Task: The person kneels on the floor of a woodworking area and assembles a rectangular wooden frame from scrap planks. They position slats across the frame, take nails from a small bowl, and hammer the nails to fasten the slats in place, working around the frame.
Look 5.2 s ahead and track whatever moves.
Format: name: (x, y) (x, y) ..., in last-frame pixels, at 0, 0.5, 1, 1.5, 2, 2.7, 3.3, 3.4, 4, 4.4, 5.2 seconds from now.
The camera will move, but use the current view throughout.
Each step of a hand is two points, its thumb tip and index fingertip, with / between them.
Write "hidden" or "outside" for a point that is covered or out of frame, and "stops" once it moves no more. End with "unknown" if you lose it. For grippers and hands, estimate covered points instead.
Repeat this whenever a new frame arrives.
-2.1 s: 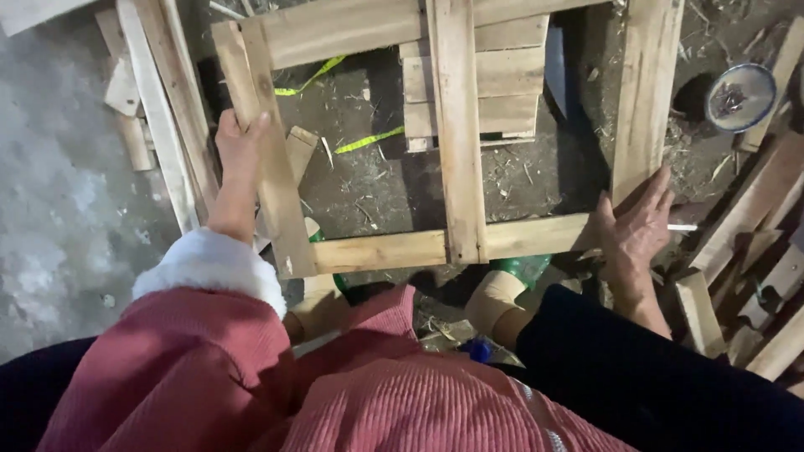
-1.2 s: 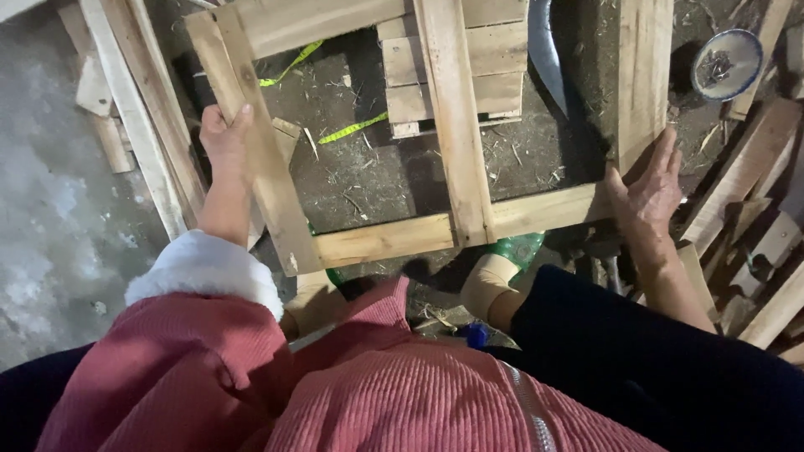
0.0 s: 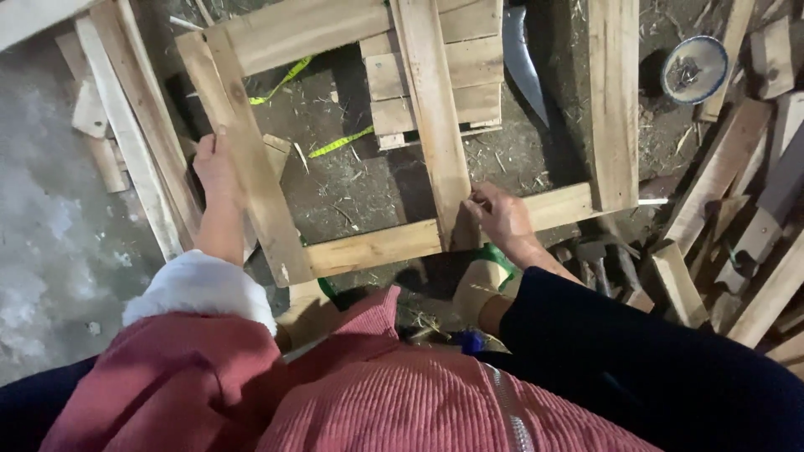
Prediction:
left hand: (221, 128)/(228, 137) (225, 131)/(230, 138) (212, 149)/(229, 156) (269, 225)/(249, 240) (272, 206)/(248, 234) (262, 208)/(249, 230) (270, 208)/(256, 223) (273, 210)/(259, 223) (276, 231)/(278, 230) (266, 222)/(264, 218) (273, 217)/(267, 218)
right hand: (463, 206)/(468, 190) (463, 204)/(464, 195) (470, 194)/(473, 195) (611, 148)/(640, 126) (620, 142)/(640, 122) (572, 172)/(653, 142) (593, 166)/(655, 137) (593, 168)/(655, 139) outside outside (619, 1)/outside

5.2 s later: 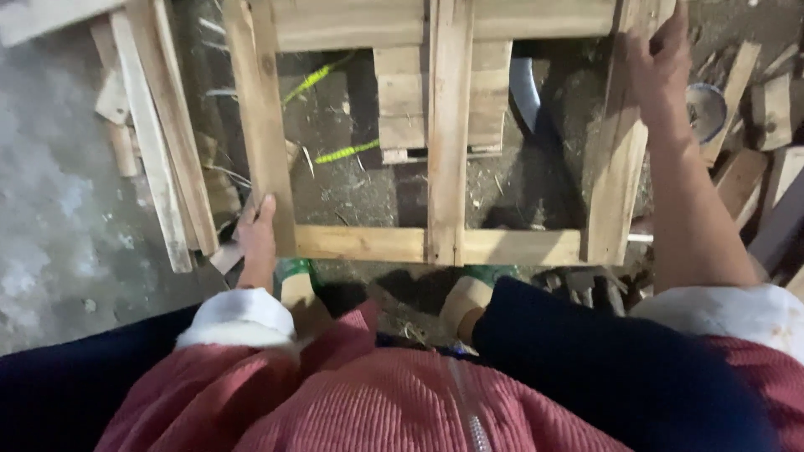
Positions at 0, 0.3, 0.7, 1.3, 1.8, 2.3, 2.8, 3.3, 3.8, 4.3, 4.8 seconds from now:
wooden slat frame: (448, 123) (445, 123) (447, 134) (442, 132) (448, 136) (454, 129) (489, 133) stops
left hand: (270, 202)/(264, 202) (255, 202)/(256, 197) (266, 209)/(255, 220) (260, 198)/(247, 207) (306, 192)/(283, 185) (429, 226)/(416, 217) (428, 224)/(421, 216) (429, 210)/(420, 203) (429, 196)/(425, 190) (427, 146)/(424, 139) outside
right hand: (636, 40)/outside (644, 95)/(671, 63) (607, 151)/(656, 116) (600, 148)/(652, 116) (456, 279)/(457, 231) (450, 280)/(456, 226) (615, 218)/(617, 203) (728, 172)/(721, 173) (686, 123)/(698, 115) (708, 132)/(711, 121) (708, 128)/(725, 120)

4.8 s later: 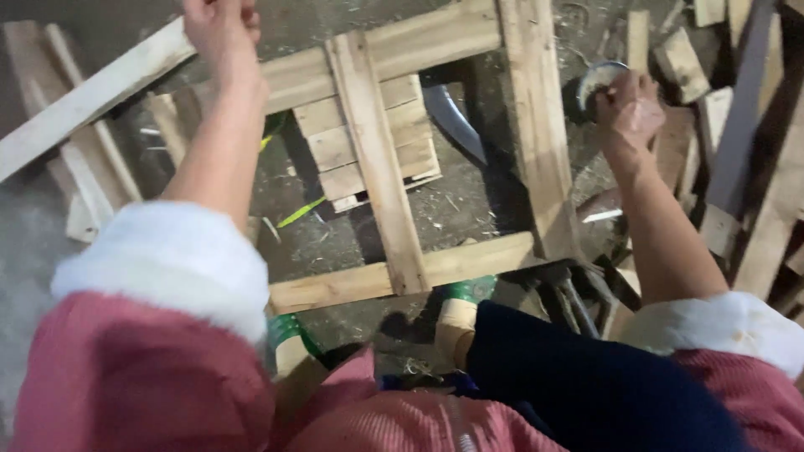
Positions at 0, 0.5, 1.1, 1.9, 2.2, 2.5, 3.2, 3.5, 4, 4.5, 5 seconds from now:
claw hammer: (572, 305) (572, 305) (572, 305) (572, 305) (572, 305) (572, 305) (572, 305) (595, 287) (607, 199) (397, 94) (392, 79)
small metal nail: hidden hidden (530, 146) (456, 50) hidden hidden hidden (309, 126) (339, 70) (341, 61) (347, 68)
left hand: outside (405, 32)/(404, 25) (523, 146)/(524, 132) (449, 52)/(452, 52) outside outside (294, 123)/(264, 124) (312, 113)/(290, 100) (337, 74)/(336, 66) (338, 65)/(341, 62) (345, 60)/(345, 65)
right hand: (608, 95)/(618, 85) (620, 89)/(623, 89) (540, 126)/(542, 124) (285, 294)/(201, 284) outside/(129, 432) (530, 211)/(539, 198) (568, 305)/(591, 283) (589, 287)/(613, 271) (601, 245)/(624, 239) (427, 139)/(441, 129) (421, 127)/(441, 112)

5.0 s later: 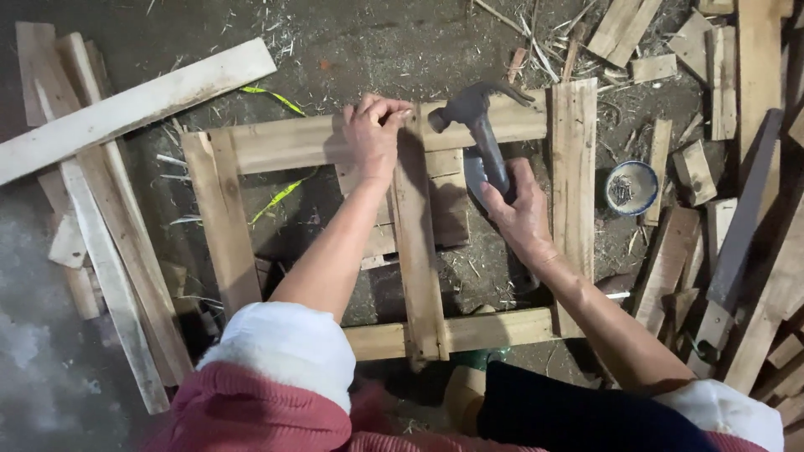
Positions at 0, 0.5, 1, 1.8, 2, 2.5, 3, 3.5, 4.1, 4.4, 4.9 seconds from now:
claw hammer: (487, 148) (472, 129) (449, 130) (479, 138) (491, 151) (480, 215) (485, 212) (483, 213) (439, 141) (422, 124) (415, 131)
left hand: (410, 108)/(409, 112) (412, 110)/(404, 114) (406, 114)/(403, 120) (410, 113)/(404, 114) (405, 111)/(405, 113) (406, 112)/(401, 113) (402, 110)/(404, 111) (397, 110)/(398, 111) (396, 118)/(395, 111) (396, 116)/(392, 112) (392, 112)/(391, 116)
right hand: (478, 186)/(497, 174) (465, 176)/(479, 148) (455, 171)/(466, 139) (483, 183)/(494, 169) (490, 197)/(499, 190) (456, 238)/(454, 218) (453, 233)/(451, 214) (449, 226)/(447, 212) (449, 167)/(460, 152) (445, 151)/(455, 138) (448, 157)/(457, 132)

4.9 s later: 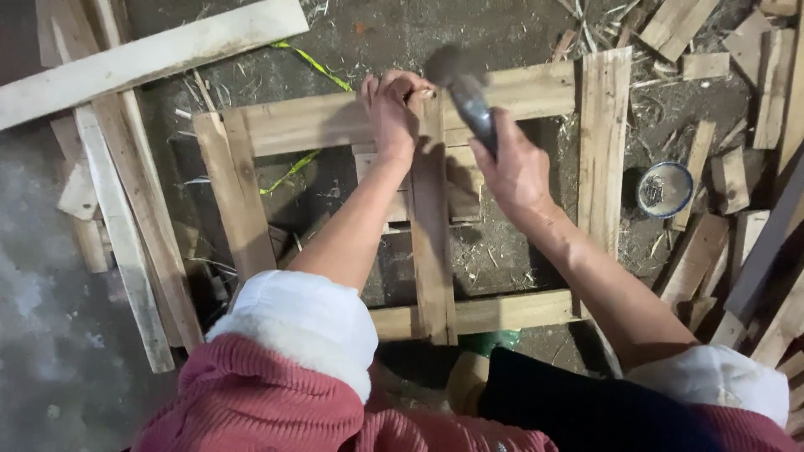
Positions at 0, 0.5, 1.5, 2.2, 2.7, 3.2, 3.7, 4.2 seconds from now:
claw hammer: (472, 108) (482, 121) (531, 212) (482, 107) (468, 115) (477, 114) (524, 149) (494, 209)
left hand: (424, 88)/(423, 92) (435, 91)/(424, 78) (429, 91)/(428, 86) (426, 93)/(426, 91) (424, 86)/(429, 84) (431, 87)/(426, 85) (421, 113)/(420, 72) (429, 117)/(420, 76)
right hand: (479, 141)/(493, 115) (483, 153)/(501, 128) (520, 217)/(520, 224) (485, 144)/(498, 123) (480, 145)/(493, 123) (481, 150)/(497, 136) (511, 180)/(519, 173) (479, 222)/(476, 196)

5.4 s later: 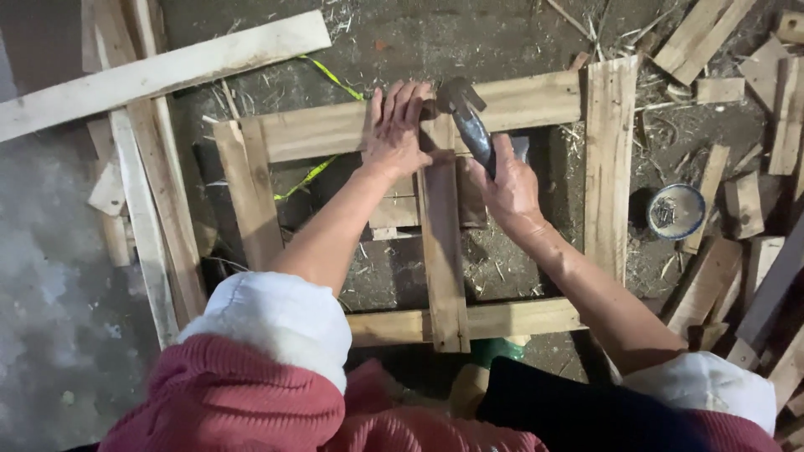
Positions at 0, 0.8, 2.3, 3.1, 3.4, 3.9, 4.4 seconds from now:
claw hammer: (475, 133) (487, 134) (460, 125) (456, 124) (467, 120) (484, 128) (467, 133)
left hand: (448, 160)/(424, 83) (439, 120)/(424, 89) (424, 107)/(424, 97) (417, 112)/(418, 98) (428, 105)/(424, 105) (448, 136)/(425, 92) (442, 137)/(423, 84)
right hand: (475, 163)/(492, 144) (483, 161)/(499, 148) (471, 153)/(484, 141) (472, 145)/(486, 138) (477, 147)/(494, 136) stops

